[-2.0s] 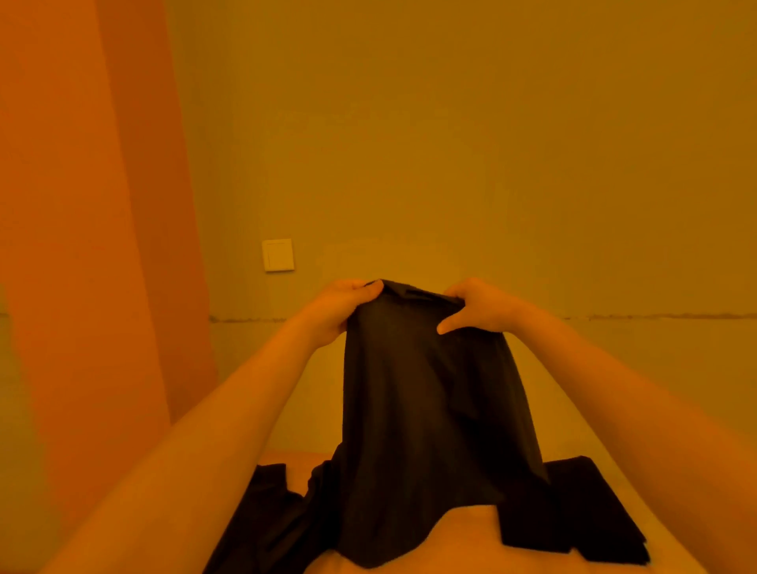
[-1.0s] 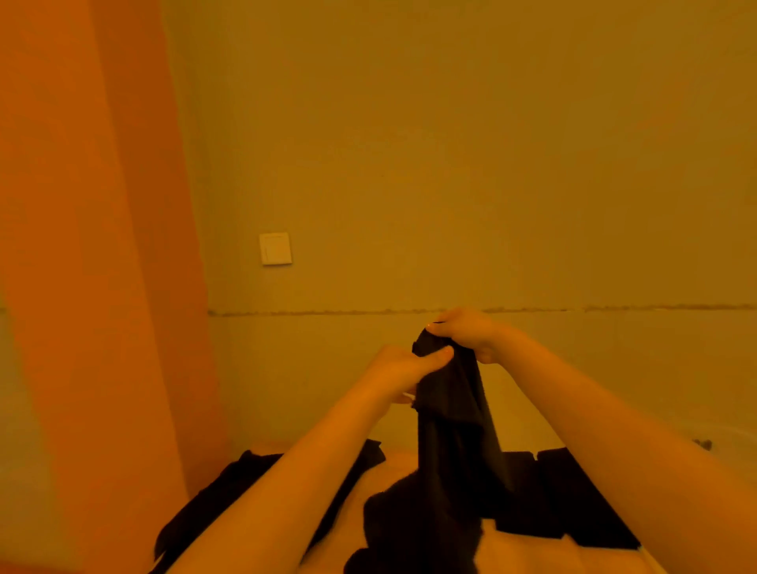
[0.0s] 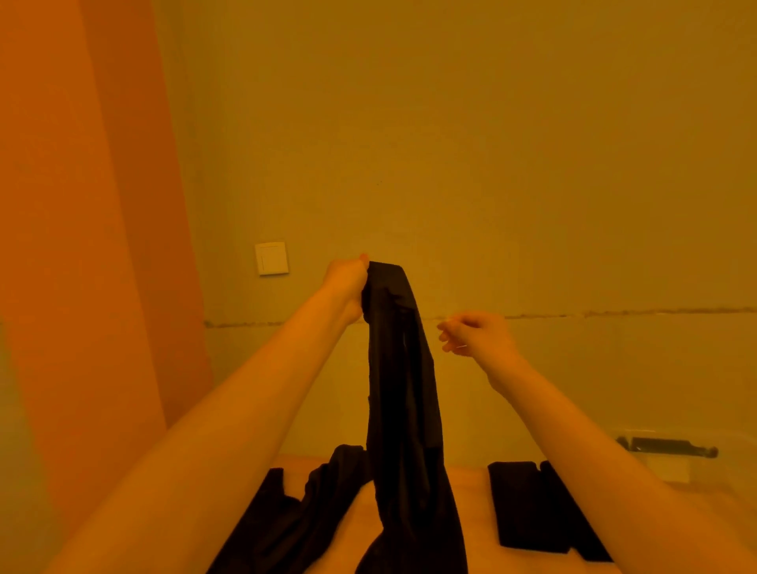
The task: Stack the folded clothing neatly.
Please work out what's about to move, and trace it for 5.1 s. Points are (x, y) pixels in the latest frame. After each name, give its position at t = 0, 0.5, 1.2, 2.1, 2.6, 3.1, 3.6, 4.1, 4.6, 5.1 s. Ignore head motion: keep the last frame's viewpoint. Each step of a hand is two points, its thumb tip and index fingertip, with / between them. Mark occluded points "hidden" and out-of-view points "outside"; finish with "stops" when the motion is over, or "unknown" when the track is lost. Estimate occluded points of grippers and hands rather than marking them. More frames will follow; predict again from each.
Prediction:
black sleeveless V-neck top: (406, 432) (401, 431) (396, 434) (388, 435) (417, 443) (412, 332) (426, 376) (407, 377) (404, 387) (399, 369)
left hand: (368, 257)/(377, 268) (389, 278)/(397, 272) (349, 277)/(355, 268) (297, 281)/(297, 282) (320, 286)/(324, 292) (305, 154)/(310, 158) (357, 245)/(332, 193) (301, 236)/(305, 237) (294, 233)/(300, 225) (284, 198)/(289, 209)
right hand: (443, 318)/(436, 327) (400, 317)/(389, 310) (405, 382)/(401, 392) (458, 424)/(449, 413) (488, 355)/(496, 344) (521, 213)/(524, 216) (503, 235)/(505, 234) (506, 259)/(508, 256) (520, 260)/(507, 248) (520, 240)/(515, 231)

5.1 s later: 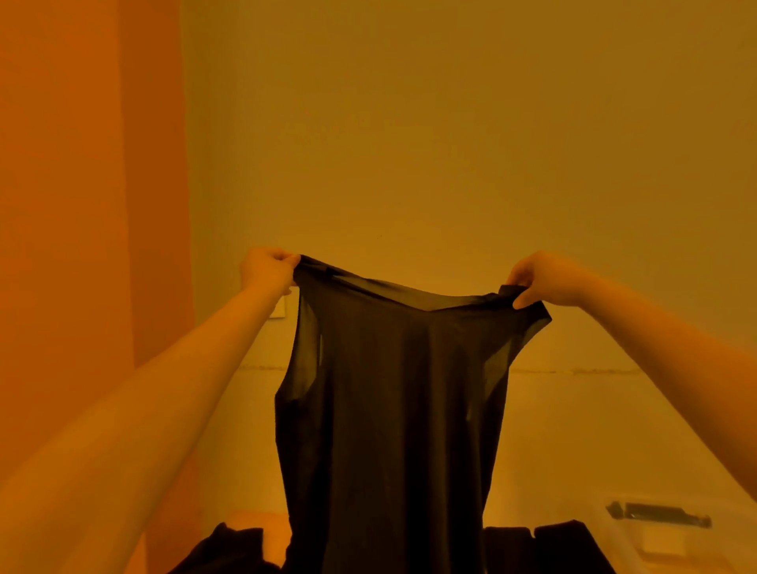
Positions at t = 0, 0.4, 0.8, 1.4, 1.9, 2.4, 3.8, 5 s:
black sleeveless V-neck top: (396, 426) (415, 410) (449, 424) (432, 432) (450, 442) (422, 431) (425, 442) (428, 499)
left hand: (294, 253)/(298, 264) (308, 242)/(314, 246) (330, 254)/(338, 259) (306, 282)/(317, 286) (327, 323)/(323, 321) (311, 241)/(318, 243) (336, 283)/(338, 279) (286, 218)/(298, 223)
right hand: (513, 304)/(508, 295) (528, 264)/(536, 272) (531, 259)/(538, 265) (516, 268)/(529, 276) (525, 270)/(539, 277) (529, 278)/(544, 283) (536, 279)/(545, 283) (554, 236)/(557, 241)

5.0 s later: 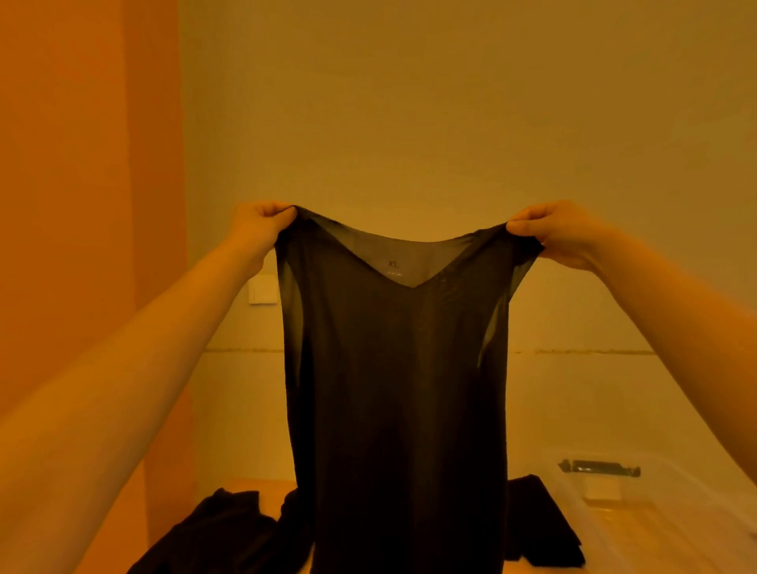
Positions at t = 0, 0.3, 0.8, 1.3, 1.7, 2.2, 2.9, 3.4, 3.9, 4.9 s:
black sleeveless V-neck top: (405, 402) (391, 394) (386, 446) (383, 549) outside outside outside outside outside outside
crumpled black clothing: (219, 536) (219, 536) (219, 536) (219, 536) (219, 536) (190, 562) stops
left hand: (293, 209)/(303, 213) (286, 206)/(294, 222) (326, 344)/(330, 351) (358, 465)/(355, 460) (330, 505)/(323, 490) (278, 519)/(278, 509) (290, 538)/(282, 516) outside outside outside
right hand: (504, 227)/(506, 231) (502, 231)/(499, 237) (446, 350)/(445, 356) (415, 459)/(414, 449) (399, 518)/(410, 497) (394, 531)/(399, 509) (397, 532)/(403, 506) outside outside outside

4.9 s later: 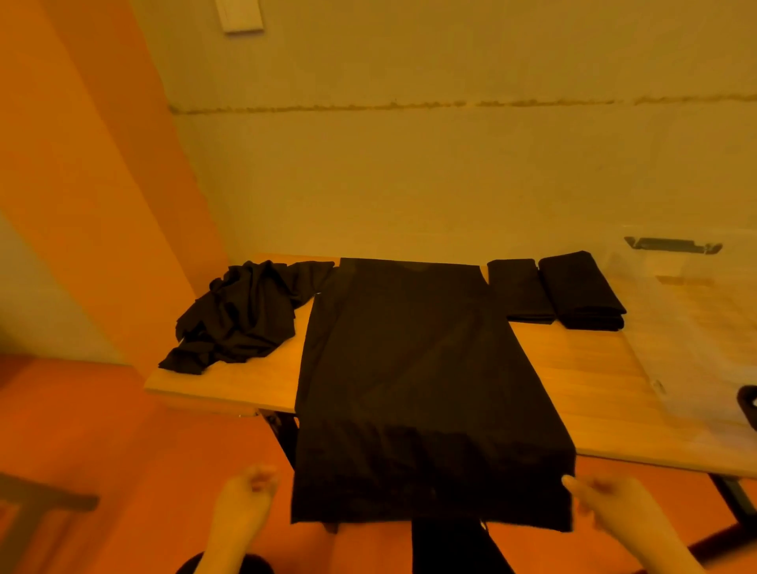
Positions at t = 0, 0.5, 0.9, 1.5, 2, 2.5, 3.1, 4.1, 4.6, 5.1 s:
black sleeveless V-neck top: (420, 379) (420, 379) (420, 379) (410, 359) (420, 345) (417, 345) (413, 375) (413, 375) (410, 351) (419, 369)
left hand: (278, 482)/(284, 480) (334, 310)/(315, 299) (326, 296)/(330, 285) (369, 254)/(360, 259) (368, 229)/(370, 233) (360, 226)/(362, 232) (385, 247)/(383, 247) (329, 334)/(326, 327) (305, 427)/(300, 421) (274, 431)/(275, 432)
right hand: (563, 482)/(581, 510) (445, 301)/(451, 280) (452, 303)/(458, 281) (451, 273)/(458, 281) (471, 237)/(467, 238) (479, 222)/(480, 229) (440, 254)/(444, 241) (493, 331)/(490, 336) (506, 464)/(517, 450) (575, 461)/(583, 432)

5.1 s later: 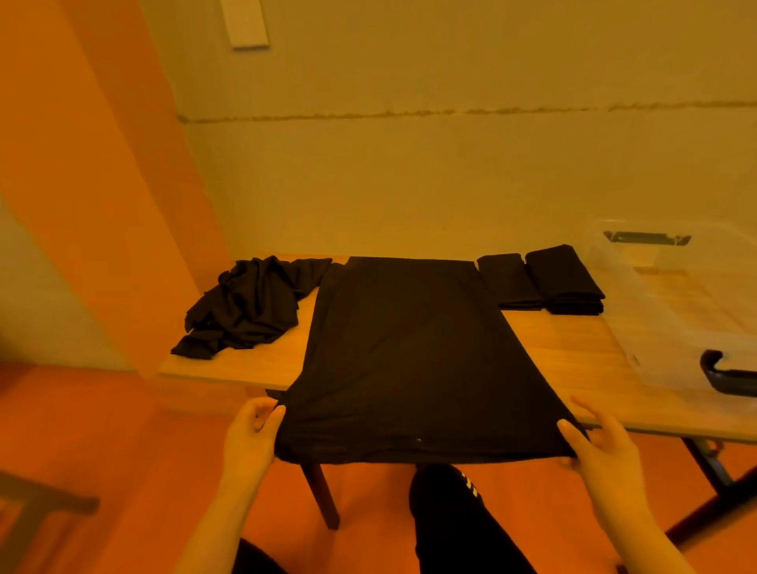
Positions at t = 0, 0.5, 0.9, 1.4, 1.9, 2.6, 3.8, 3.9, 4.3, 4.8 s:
black sleeveless V-neck top: (416, 361) (415, 349) (414, 350) (412, 328) (407, 321) (410, 312) (418, 312) (418, 310) (415, 335) (408, 329)
left hand: (283, 404)/(284, 404) (276, 431)/(283, 419) (260, 395)/(257, 413) (233, 347)/(239, 342) (250, 371)/(274, 354) (256, 332)/(266, 334) (283, 224)/(290, 224) (299, 210)/(303, 209) (366, 254)/(358, 245) (357, 304)/(344, 292)
right hand: (558, 422)/(565, 398) (557, 417)/(545, 397) (573, 389)/(562, 385) (614, 370)/(566, 348) (578, 355)/(566, 349) (594, 297)/(586, 286) (549, 218)/(548, 222) (516, 209)/(522, 209) (462, 241)/(463, 227) (447, 302)/(449, 312)

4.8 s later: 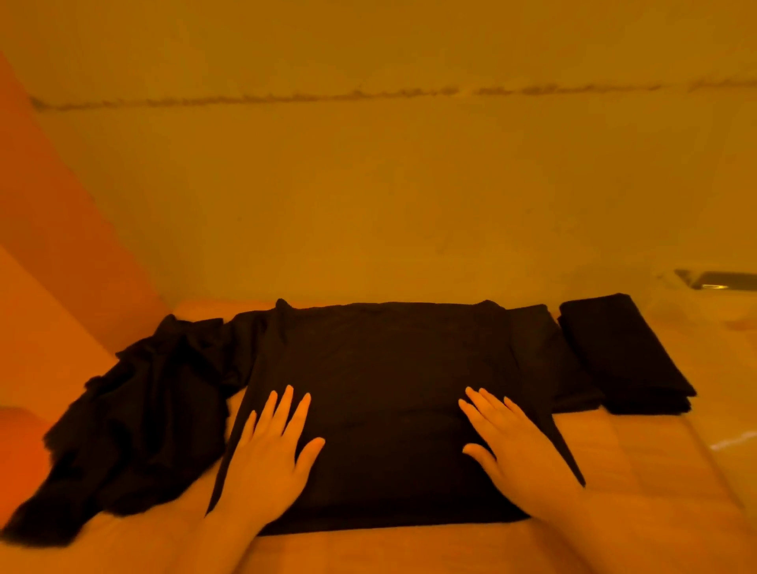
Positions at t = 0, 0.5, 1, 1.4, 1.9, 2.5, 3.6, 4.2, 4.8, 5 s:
black sleeveless V-neck top: (396, 414) (375, 469) (377, 487) (385, 500) outside outside (380, 449) stops
left hand: (314, 439)/(299, 385) (280, 540)/(269, 450) outside/(253, 549) outside outside/(5, 336) outside (337, 389)/(317, 348) (326, 442)/(314, 382) (248, 366)/(232, 334) (320, 498)/(313, 447)
right hand: (461, 425)/(458, 407) (500, 534)/(484, 472) outside/(490, 535) outside (670, 357)/(673, 370) outside (422, 370)/(425, 331) (436, 429)/(438, 376) (404, 416)/(418, 364) (479, 531)/(451, 430)

